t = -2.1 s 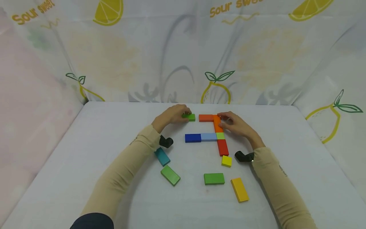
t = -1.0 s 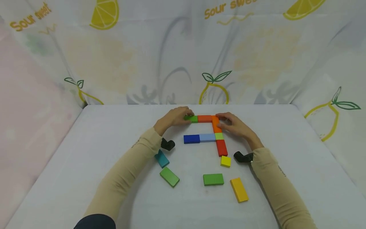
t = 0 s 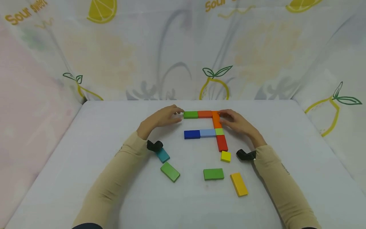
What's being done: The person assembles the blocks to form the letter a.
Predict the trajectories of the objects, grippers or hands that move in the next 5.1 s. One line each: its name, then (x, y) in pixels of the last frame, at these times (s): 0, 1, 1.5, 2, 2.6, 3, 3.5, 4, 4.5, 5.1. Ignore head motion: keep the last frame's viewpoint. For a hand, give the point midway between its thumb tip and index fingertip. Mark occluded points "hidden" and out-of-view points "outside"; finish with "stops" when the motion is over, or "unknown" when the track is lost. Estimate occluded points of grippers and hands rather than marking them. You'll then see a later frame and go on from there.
teal rectangular block: (163, 155) (163, 155) (162, 153) (164, 152) (168, 148) (172, 146) (174, 145) (176, 146) (179, 146) (180, 148)
left hand: (179, 117) (162, 151) (161, 154) (162, 154) (166, 151) (170, 148) (175, 143) stops
right hand: (217, 117) (231, 145) (231, 160) stops

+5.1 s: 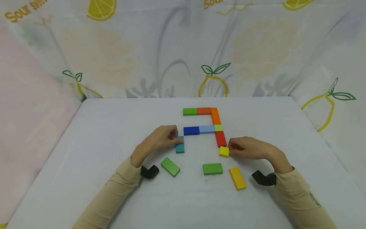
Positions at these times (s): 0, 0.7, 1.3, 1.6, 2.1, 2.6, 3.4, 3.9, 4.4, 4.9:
green rectangular block: (170, 167) (170, 167) (170, 167) (170, 167) (170, 167) (170, 167) (171, 167) (174, 165) (185, 160) (185, 158)
left hand: (176, 141) (177, 136) (178, 136) (178, 135) (163, 145) (167, 156) (168, 170) (172, 168) (183, 162) (182, 159)
right hand: (228, 154) (228, 154) (228, 154) (228, 154) (230, 149) (224, 149) (213, 164) (212, 169) stops

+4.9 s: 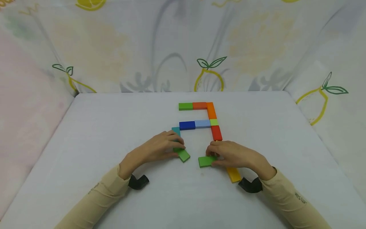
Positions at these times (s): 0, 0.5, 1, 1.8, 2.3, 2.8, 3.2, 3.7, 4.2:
green rectangular block: (208, 162) (206, 156) (202, 154) (200, 154) (205, 153) stops
right hand: (208, 164) (205, 159) (201, 156) (199, 156) (213, 146) (223, 148) (221, 149) stops

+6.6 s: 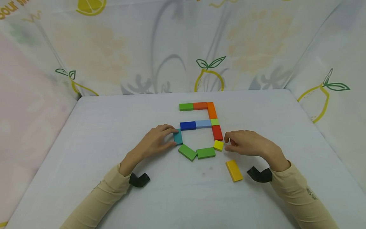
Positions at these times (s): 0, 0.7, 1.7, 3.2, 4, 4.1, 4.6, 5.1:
golden yellow rectangular block: (234, 170) (234, 170) (234, 170) (234, 170) (233, 169) (233, 168) (234, 160) (233, 153)
left hand: (174, 139) (174, 140) (174, 139) (169, 131) stops
right hand: (224, 149) (223, 149) (223, 149) (225, 159) (228, 167) (229, 168) (229, 160) (228, 154)

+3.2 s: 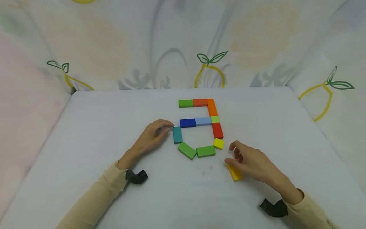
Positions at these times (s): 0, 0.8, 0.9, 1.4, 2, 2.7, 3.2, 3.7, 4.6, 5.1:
golden yellow rectangular block: (234, 170) (234, 168) (234, 168) (235, 159) (234, 152) (234, 150) stops
right hand: (226, 158) (229, 167) (229, 167) (229, 160) (228, 153) (228, 152) (226, 150) stops

